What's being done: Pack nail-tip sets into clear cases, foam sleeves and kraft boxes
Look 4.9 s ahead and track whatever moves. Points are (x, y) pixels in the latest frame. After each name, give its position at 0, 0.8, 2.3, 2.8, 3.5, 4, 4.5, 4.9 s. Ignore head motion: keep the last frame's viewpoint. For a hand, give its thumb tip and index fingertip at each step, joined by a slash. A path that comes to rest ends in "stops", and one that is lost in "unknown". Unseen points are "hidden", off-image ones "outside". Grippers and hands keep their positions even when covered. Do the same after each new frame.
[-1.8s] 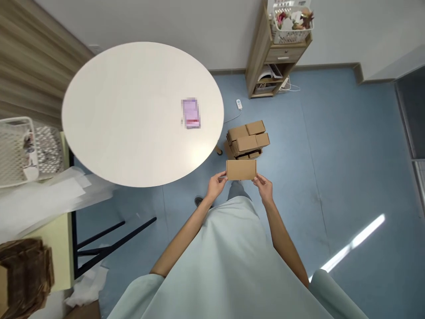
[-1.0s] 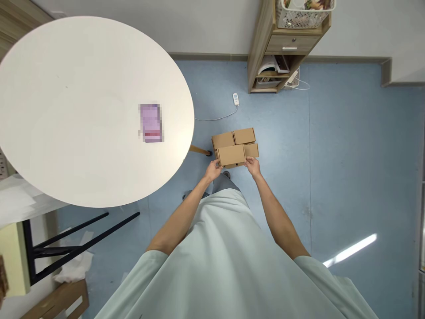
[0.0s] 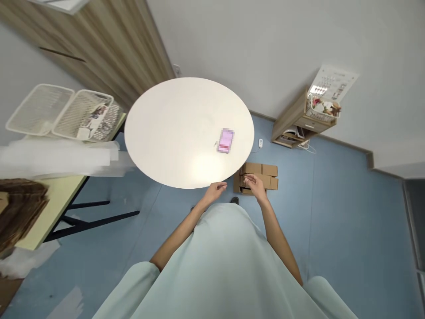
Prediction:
white card of red nail tips: hidden hidden hidden (77, 121) (75, 129) (99, 135) (99, 130) (91, 130)
left hand: (227, 186)/(228, 185) (113, 199)/(121, 194) (85, 132)/(93, 125) (77, 120)/(86, 125) (62, 123)/(76, 135) (84, 126)/(103, 135) (90, 125)/(115, 127) (82, 124)/(102, 123)
right hand: (244, 179)/(245, 175) (129, 183)/(138, 180) (77, 134)/(93, 139) (79, 148)/(98, 153) (74, 132)/(91, 138) (99, 137)/(110, 145) (94, 132)/(107, 139) (83, 132)/(93, 141)

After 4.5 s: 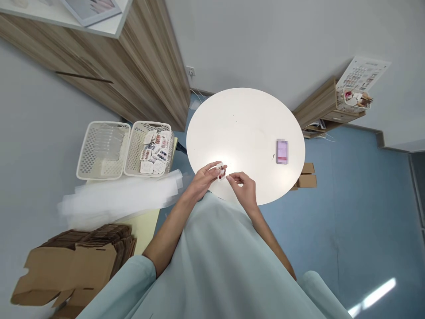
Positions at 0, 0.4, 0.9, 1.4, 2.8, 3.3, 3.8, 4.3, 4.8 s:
white card of red nail tips: (221, 171) (213, 171) (212, 170) (211, 176) (213, 173) (216, 176) (214, 176) (214, 178) (219, 174)
left hand: (221, 169)/(222, 162) (212, 169)/(210, 160) (204, 167)/(207, 160) (207, 172)/(214, 163) (208, 177)/(209, 176) (213, 182)/(211, 182) (207, 172)/(209, 175) (208, 175)/(209, 171) (212, 177)/(211, 182)
right hand: (226, 176)/(228, 178) (214, 177)/(215, 182) (219, 174)/(219, 180) (215, 177)/(215, 182) (218, 176)/(220, 180) (223, 171)/(225, 175) (223, 177)/(222, 177) (223, 182)/(222, 182) (221, 179)/(225, 163)

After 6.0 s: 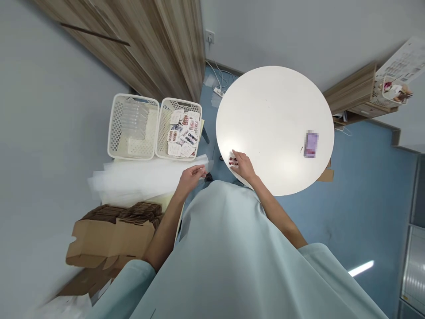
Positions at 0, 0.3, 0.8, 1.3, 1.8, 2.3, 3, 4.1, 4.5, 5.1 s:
clear hinged plastic case: hidden hidden hidden (125, 134) (153, 136) (229, 161) (266, 174) (258, 176) (257, 176) (237, 176)
left hand: (207, 168)/(205, 167) (182, 162)/(184, 160) (139, 139)/(120, 130) (139, 134)/(113, 126) (168, 142)/(133, 118) (238, 171)/(217, 141) (268, 168)/(265, 161) (262, 182)/(256, 163) (256, 186)/(254, 162) (238, 173)/(233, 159)
right hand: (233, 166)/(231, 150) (222, 161)/(221, 143) (194, 158)/(191, 136) (197, 161)/(197, 141) (198, 162)/(199, 140) (237, 170)/(237, 150) (267, 187)/(272, 161) (263, 190)/(258, 170) (270, 164)/(265, 164) (252, 154)/(245, 157)

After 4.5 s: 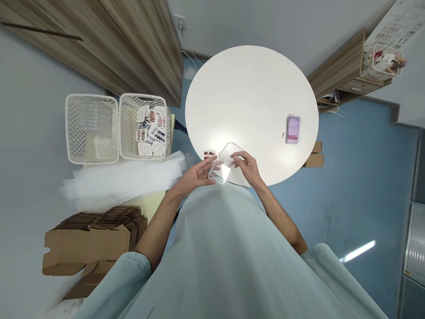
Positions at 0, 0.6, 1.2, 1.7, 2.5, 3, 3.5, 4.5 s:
white card of red nail tips: (210, 156) (210, 156) (209, 157) (218, 153) (229, 170) (232, 172) (227, 175) (223, 166)
clear hinged plastic case: (220, 171) (201, 173) (171, 180) (188, 173) (231, 168) (233, 170) (227, 174) (223, 166)
left hand: (217, 181)/(219, 156) (199, 169)/(197, 155) (167, 177)/(166, 164) (183, 169)/(185, 157) (222, 162)/(225, 152) (224, 164)/(226, 154) (218, 167)/(222, 160) (214, 160)/(218, 151)
right hand: (234, 156)/(232, 157) (217, 147)/(213, 150) (209, 159)/(212, 152) (222, 154)/(225, 151) (233, 167)/(230, 162) (242, 153)/(242, 149) (234, 141)/(233, 145) (230, 172)/(231, 177)

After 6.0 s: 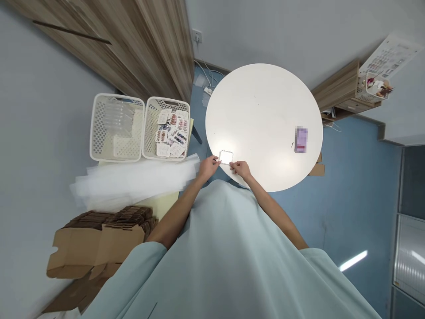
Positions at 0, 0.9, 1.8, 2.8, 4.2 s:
white foam sleeve: (136, 180) (125, 184) (114, 182) (262, 149) (263, 147)
left hand: (221, 161)/(220, 159) (151, 180)/(138, 180) (145, 179)/(150, 174) (253, 150)/(251, 148) (254, 156)/(251, 154)
right hand: (230, 162)/(232, 169) (175, 167)/(179, 170) (145, 173)/(154, 163) (269, 150)/(268, 154) (263, 155)/(261, 154)

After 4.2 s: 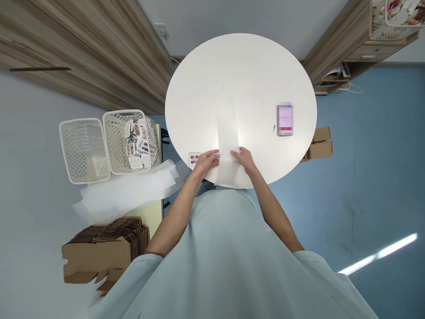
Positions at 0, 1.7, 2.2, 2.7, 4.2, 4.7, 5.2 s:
white card of red nail tips: (195, 159) (195, 159) (195, 159) (195, 159) (196, 158) (227, 159) (227, 160)
clear hinged plastic case: (195, 159) (195, 159) (195, 159) (195, 159) (196, 158) (227, 159) (227, 160)
left hand: (221, 155)/(219, 151) (221, 161)/(219, 160) (223, 158)/(220, 158) (215, 155)/(214, 154) (196, 167)/(201, 154) (225, 167)/(230, 155) (222, 167)/(229, 154)
right hand: (231, 151)/(233, 149) (234, 149)/(226, 156) (237, 146)/(226, 152) (235, 143)/(223, 151) (248, 144)/(245, 145) (248, 150)/(253, 142) (252, 169)/(252, 167)

